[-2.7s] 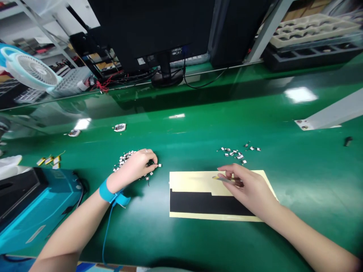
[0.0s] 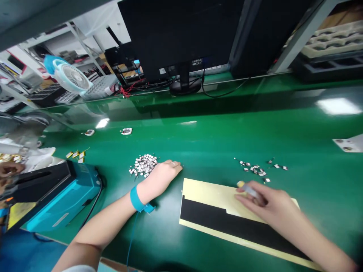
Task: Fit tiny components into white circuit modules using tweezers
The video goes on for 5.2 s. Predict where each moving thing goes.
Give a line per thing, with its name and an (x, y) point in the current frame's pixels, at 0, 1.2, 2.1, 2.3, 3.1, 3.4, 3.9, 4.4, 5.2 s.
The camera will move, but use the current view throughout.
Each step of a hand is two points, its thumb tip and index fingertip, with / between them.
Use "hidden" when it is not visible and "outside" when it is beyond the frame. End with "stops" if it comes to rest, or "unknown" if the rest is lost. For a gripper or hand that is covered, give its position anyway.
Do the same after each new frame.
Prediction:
metal tweezers with yellow end: (251, 192) (222, 225) (256, 185) (255, 186) (251, 187) (260, 187) (263, 185) (229, 218) (229, 213)
small white wired module: (181, 166) (220, 179) (222, 187) (222, 186) (225, 189) (226, 194) hidden hidden hidden
left hand: (176, 171)/(183, 169) (224, 185)/(228, 179) (227, 192)/(227, 188) (226, 190)/(227, 187) (228, 195)/(231, 184) (229, 198)/(231, 192) (210, 194)/(219, 185) (167, 177)/(165, 180) (232, 186)/(238, 185)
right hand: (237, 194)/(240, 195) (236, 219)/(229, 217) (236, 194)/(238, 199) (234, 193)/(237, 197) (232, 194)/(233, 196) (234, 196)/(247, 202) (242, 189)/(246, 190) (243, 210)/(228, 209) (236, 212)/(233, 213)

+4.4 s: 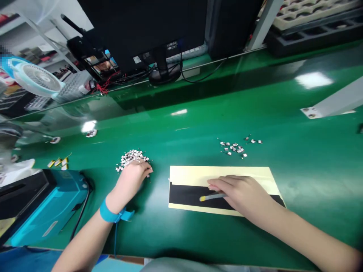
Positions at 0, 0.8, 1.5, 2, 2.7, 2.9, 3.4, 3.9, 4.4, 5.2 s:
metal tweezers with yellow end: (213, 196) (213, 192) (241, 161) (238, 163) (245, 154) (233, 151) (216, 188) (208, 198) (236, 166) (241, 155)
small white wired module: hidden hidden hidden hidden hidden hidden hidden (214, 167) (211, 169) (218, 176)
left hand: (154, 170)/(152, 173) (212, 167)/(218, 165) (215, 174)/(216, 168) (215, 175)/(216, 169) (189, 163)/(191, 161) (149, 153)/(150, 154) (146, 160)/(147, 164) (213, 168)/(216, 165) (217, 174)/(208, 169) (220, 180)/(217, 178)
right hand: (225, 187)/(212, 188) (219, 190)/(217, 191) (218, 172)/(220, 174) (215, 173)/(219, 175) (222, 162)/(228, 163) (226, 155)/(230, 158) (219, 185)/(213, 186) (217, 191)/(211, 188) (217, 175)/(222, 174) (219, 168)/(229, 165)

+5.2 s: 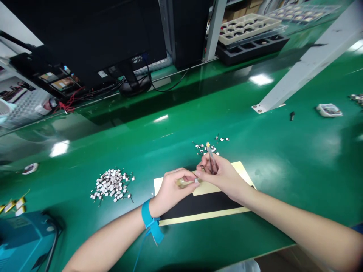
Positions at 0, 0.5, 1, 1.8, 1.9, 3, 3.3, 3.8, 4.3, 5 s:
metal tweezers with yellow end: (212, 157) (205, 167) (204, 169) (204, 169) (198, 194) (195, 191) (202, 165) (205, 173) (208, 164) (204, 169)
small white wired module: hidden hidden hidden hidden (134, 180) (191, 170) (191, 177) (194, 185) (191, 177) (187, 177)
left hand: (199, 184)/(197, 182) (193, 180)/(192, 178) (195, 183)/(192, 185) (137, 179)/(138, 173) (135, 180)/(136, 178) (188, 174)/(187, 172) (191, 181)/(192, 180) (196, 192)/(198, 191) (192, 182)/(192, 175) (189, 179)/(187, 178)
right hand: (195, 173)/(203, 168) (193, 178)/(196, 181) (194, 182)/(200, 184) (200, 173)/(205, 174) (201, 190)/(202, 192) (198, 194)/(198, 195) (191, 180)/(194, 175) (191, 183)/(191, 174) (191, 176)/(200, 167) (191, 182)/(194, 184)

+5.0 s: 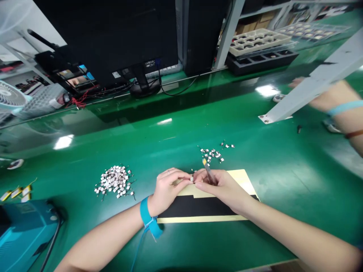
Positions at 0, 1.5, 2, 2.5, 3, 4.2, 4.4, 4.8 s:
metal tweezers with yellow end: (209, 172) (212, 171) (209, 169) (223, 153) (196, 216) (220, 161) (223, 158) (221, 157)
small white wired module: (192, 179) (193, 183) (195, 183) (209, 165) hidden hidden hidden hidden
left hand: (193, 181)/(192, 180) (195, 185)/(192, 183) (195, 185)/(194, 185) (199, 177)/(208, 172) (196, 173)/(201, 167) (205, 184)/(203, 181) (205, 183)/(205, 181) (199, 178)/(199, 177)
right hand: (196, 184)/(198, 186) (195, 183)/(197, 186) (195, 183)/(199, 183) (211, 163)/(216, 165) (203, 204)/(194, 201) (201, 173)/(207, 167) (203, 170)/(210, 163) (203, 167)/(209, 167)

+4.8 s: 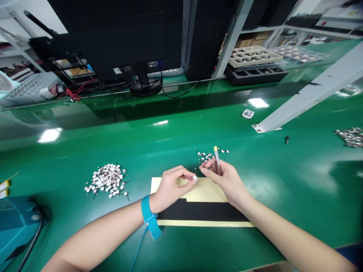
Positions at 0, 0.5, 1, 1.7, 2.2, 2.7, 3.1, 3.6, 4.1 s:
metal tweezers with yellow end: (218, 161) (208, 170) (206, 169) (211, 168) (212, 162) (190, 201) (185, 209) (201, 189) (209, 169)
small white wired module: hidden hidden hidden hidden hidden hidden (179, 190) (191, 172) (193, 175)
left hand: (195, 180)/(195, 180) (195, 182)/(194, 181) (195, 182)/(193, 182) (196, 184)/(193, 184) (158, 182)/(163, 178) (127, 194)/(127, 192) (178, 192)/(176, 193) (194, 177)/(198, 171) (192, 178)/(193, 173)
right hand: (200, 170)/(205, 170) (195, 181)/(200, 186) (195, 180)/(200, 185) (195, 181)/(205, 183) (202, 170)/(207, 168) (195, 201)/(193, 200) (192, 207)/(187, 199) (193, 191)/(195, 193) (196, 177)/(196, 179)

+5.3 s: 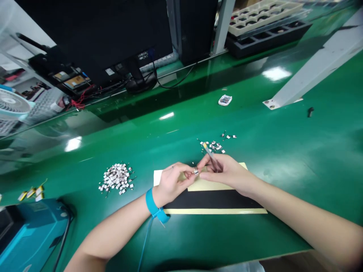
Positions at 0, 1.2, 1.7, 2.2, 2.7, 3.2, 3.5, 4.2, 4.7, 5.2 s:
metal tweezers with yellow end: (211, 156) (213, 156) (209, 175) (193, 187) (185, 199) (210, 169) (210, 170) (211, 167) (213, 163) (213, 160)
small white wired module: hidden hidden hidden (141, 167) (188, 170) (189, 177) (191, 179) (193, 181) (196, 181) (191, 176)
left hand: (197, 177)/(194, 173) (198, 178)/(193, 180) (131, 172)/(131, 167) (141, 168)/(141, 169) (189, 171)/(187, 170) (190, 175)/(185, 174) (193, 179)/(188, 178) (196, 185)/(191, 175) (197, 185)/(197, 180) (194, 179)/(195, 174)
right hand: (199, 175)/(202, 172) (199, 170)/(201, 165) (203, 179)/(206, 182) (193, 191)/(193, 190) (198, 193)/(192, 193) (193, 180)/(196, 172) (192, 179)/(192, 170) (195, 178)/(194, 167) (197, 174)/(196, 164) (196, 172)/(199, 171)

